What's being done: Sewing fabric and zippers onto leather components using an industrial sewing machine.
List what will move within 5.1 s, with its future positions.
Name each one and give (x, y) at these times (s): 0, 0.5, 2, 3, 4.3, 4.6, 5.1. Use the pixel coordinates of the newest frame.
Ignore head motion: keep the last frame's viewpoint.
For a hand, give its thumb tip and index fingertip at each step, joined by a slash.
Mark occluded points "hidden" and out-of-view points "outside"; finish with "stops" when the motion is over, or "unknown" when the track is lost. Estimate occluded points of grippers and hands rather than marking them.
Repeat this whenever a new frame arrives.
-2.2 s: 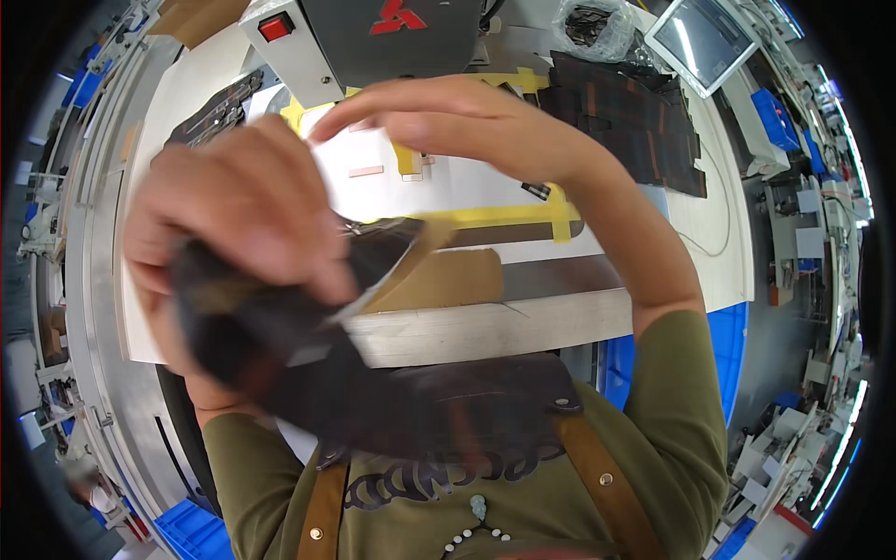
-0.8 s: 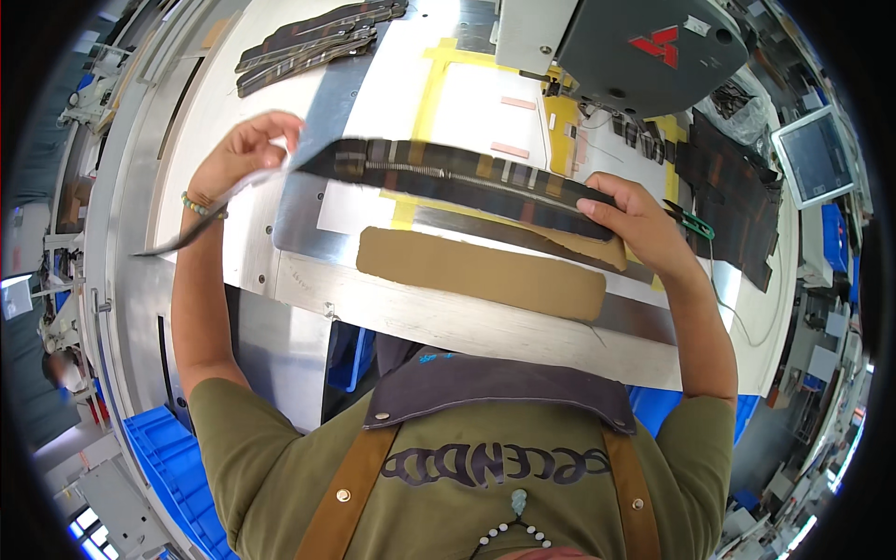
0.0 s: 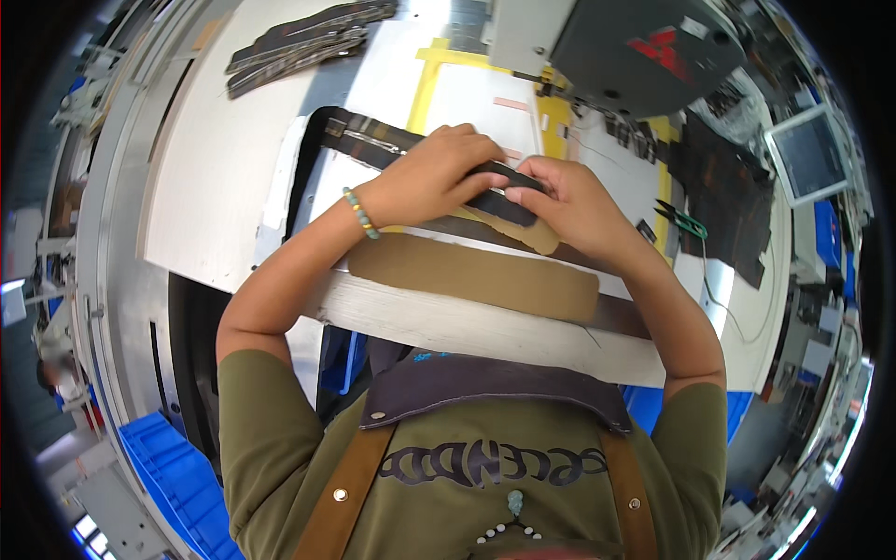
dark plaid zipper strip with tan lining: (381, 143) (360, 109) (392, 99) (373, 100) (465, 110) (470, 118) (481, 123)
left hand: (491, 182)/(499, 162) (467, 114)/(460, 106) (483, 114)/(481, 107) (460, 110)/(459, 102) (470, 95)/(464, 87) (480, 102)/(471, 92) (486, 117)/(475, 104)
right hand: (513, 198)/(519, 200) (606, 163)/(600, 149) (574, 184)/(557, 159) (576, 184)/(559, 163) (579, 186)/(564, 165) (579, 186)/(565, 161) (590, 169)/(583, 160)

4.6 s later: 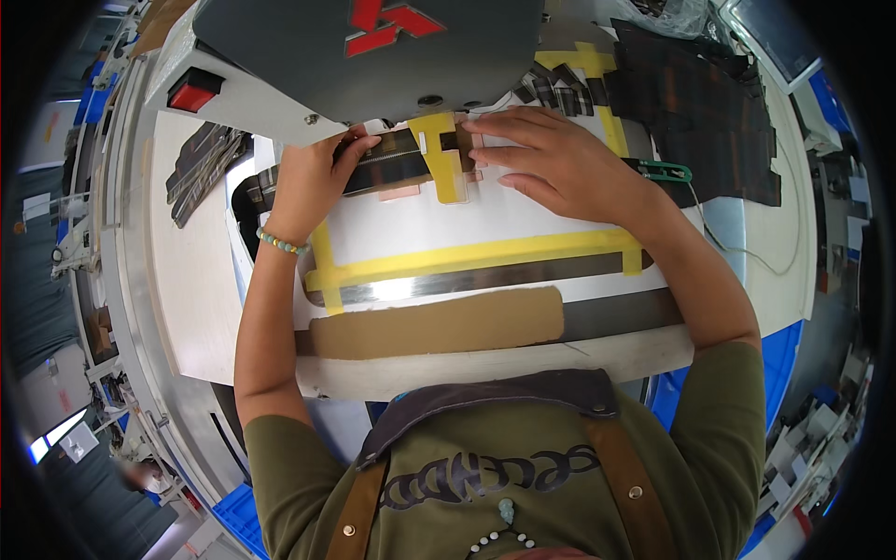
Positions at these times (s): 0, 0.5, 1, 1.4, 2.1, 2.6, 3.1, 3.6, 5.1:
dark plaid zipper strip with tan lining: (361, 168) (373, 168) (381, 170) (381, 171) (383, 174) (385, 172) (385, 172) (371, 166) (334, 248)
left hand: (369, 141)/(359, 133) (385, 151)/(370, 142) (386, 148)/(374, 140) (386, 149)/(374, 140) (386, 149)/(376, 138) (383, 151)/(376, 134) (381, 150)/(378, 136) (354, 168)/(354, 133) (459, 339)/(452, 282)
right hand: (510, 181)/(479, 163) (509, 162)/(498, 154) (505, 182)/(476, 164) (506, 181)/(481, 161) (510, 178)/(486, 159) (508, 176)/(482, 158) (510, 175)/(479, 156) (542, 168)/(518, 145) (533, 265)/(493, 222)

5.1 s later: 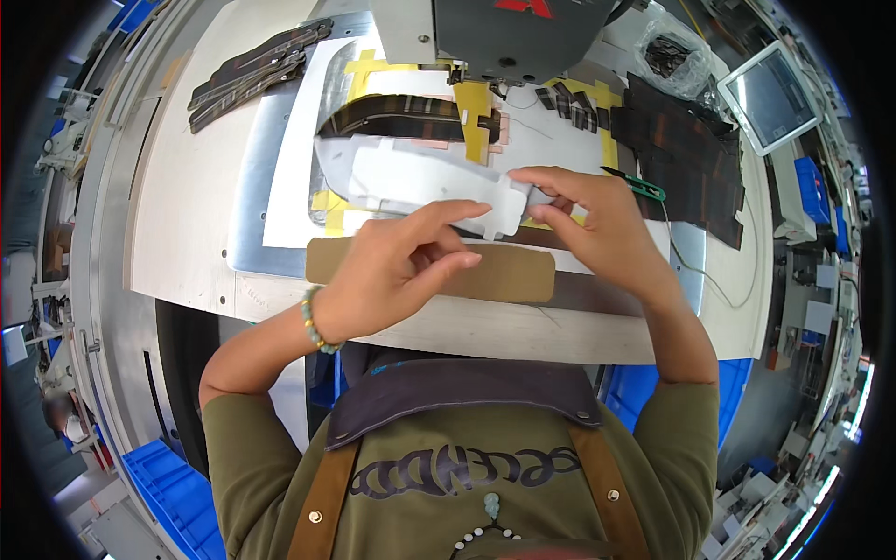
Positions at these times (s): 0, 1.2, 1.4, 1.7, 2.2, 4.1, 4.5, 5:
dark plaid zipper strip with tan lining: (371, 157) (420, 137) (450, 204) (481, 231) (482, 214) (443, 228) (429, 220) (426, 219)
small plaid fabric tab: hidden hidden hidden hidden (564, 107) (515, 127) (479, 127) (477, 123)
left hand: (461, 262)/(466, 212) (523, 228)/(501, 196) (510, 209)/(483, 212) (477, 197)/(467, 185) (473, 170)/(468, 152) (446, 181)/(448, 143) (456, 165)/(461, 133) (470, 176)/(479, 124)
right hand: (535, 215)/(512, 171) (544, 183)/(538, 179) (525, 185)/(517, 170) (545, 188)/(544, 188) (566, 108)/(566, 95) (529, 138)/(523, 132) (493, 123)/(492, 123) (490, 120)/(488, 123)

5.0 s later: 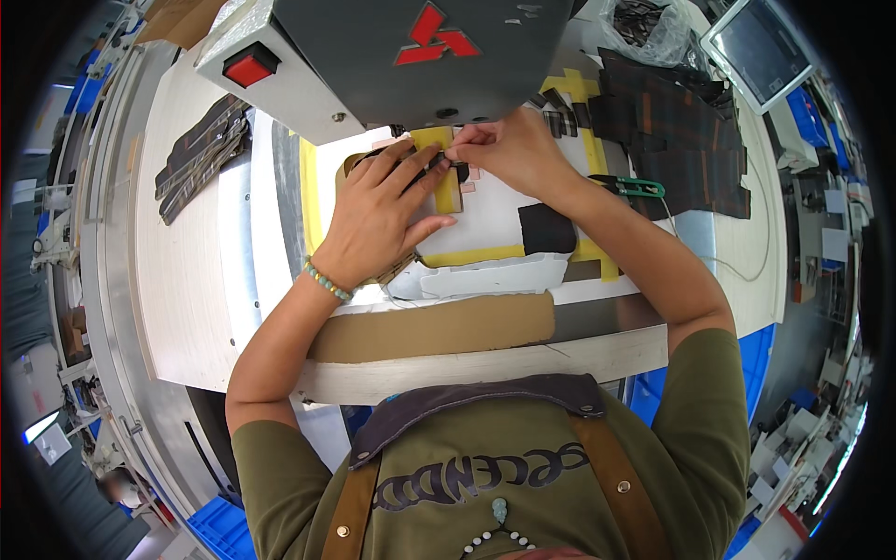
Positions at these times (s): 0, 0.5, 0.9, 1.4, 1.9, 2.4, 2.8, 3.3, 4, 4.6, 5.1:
dark plaid zipper strip with tan lining: (413, 280) (412, 281) (406, 282) (405, 283) (408, 282) (413, 250) (415, 252) (415, 245) (420, 278) (455, 298) (496, 298)
small plaid fabric tab: (444, 158) (451, 157) (441, 159) (448, 157) (456, 158) (456, 130) (459, 129) (459, 129) (461, 156) (451, 158) (451, 158)
left hand: (449, 222)/(446, 161) (446, 218)/(443, 165) (452, 217)/(441, 167) (449, 221)/(443, 165) (445, 216)/(442, 165) (450, 185)/(447, 135) (453, 186)/(449, 138) (454, 181)/(447, 137) (454, 211)/(450, 164) (442, 309)/(436, 288) (505, 296)/(506, 260)
right hand: (457, 150)/(456, 151) (480, 209)/(469, 170) (478, 207)/(465, 172) (479, 205)/(466, 170) (490, 190)/(480, 148) (495, 163)/(488, 122) (494, 163)/(488, 126) (495, 158)/(489, 120) (493, 188)/(486, 143) (547, 289)/(543, 269) (548, 258)/(569, 249)

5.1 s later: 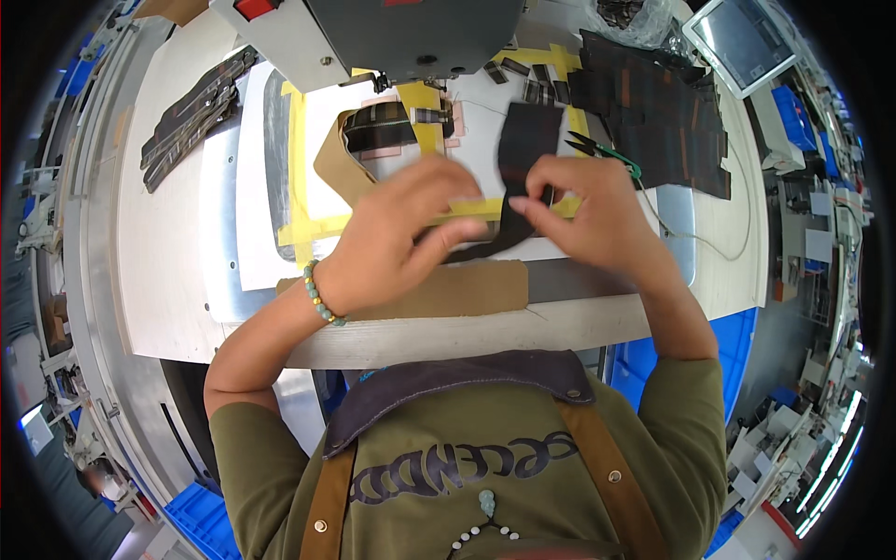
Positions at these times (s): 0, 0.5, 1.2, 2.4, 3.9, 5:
dark plaid zipper strip with tan lining: (469, 245) (448, 204) (450, 175) (439, 180) (439, 175) (433, 146)
left hand: (478, 241)/(479, 205) (463, 170)/(454, 173) (435, 164)/(440, 126) (428, 165)/(442, 118) (407, 171)/(424, 124) (418, 142)/(416, 97)
right hand: (522, 207)/(544, 200) (507, 163)/(484, 126) (473, 101)/(481, 98) (481, 141)/(456, 113) (492, 146)/(463, 134) (488, 114)/(457, 102)

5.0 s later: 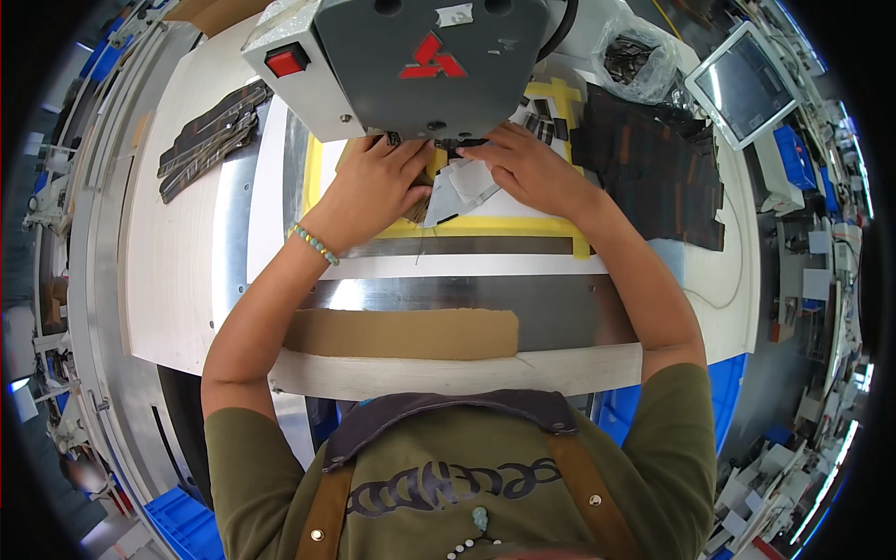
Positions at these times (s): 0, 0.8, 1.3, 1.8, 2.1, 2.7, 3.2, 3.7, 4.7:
dark plaid zipper strip with tan lining: (441, 196) (444, 193) (446, 219) (456, 228) (449, 227) (452, 227) (452, 228) (453, 225) (451, 215)
left hand: (427, 191)/(429, 147) (417, 209)/(427, 164) (423, 227)/(434, 175) (437, 224)/(456, 184) (427, 219)/(443, 172) (433, 222)/(458, 173) (432, 221)/(454, 173) (435, 230)/(442, 190) (429, 224)/(438, 188)
right hand: (494, 167)/(466, 154) (496, 169)/(476, 160) (514, 169)/(498, 142) (494, 196)/(471, 172) (496, 193)/(473, 173) (495, 193)/(469, 168) (492, 193)/(465, 166) (490, 194)/(468, 166) (492, 185)/(473, 159)

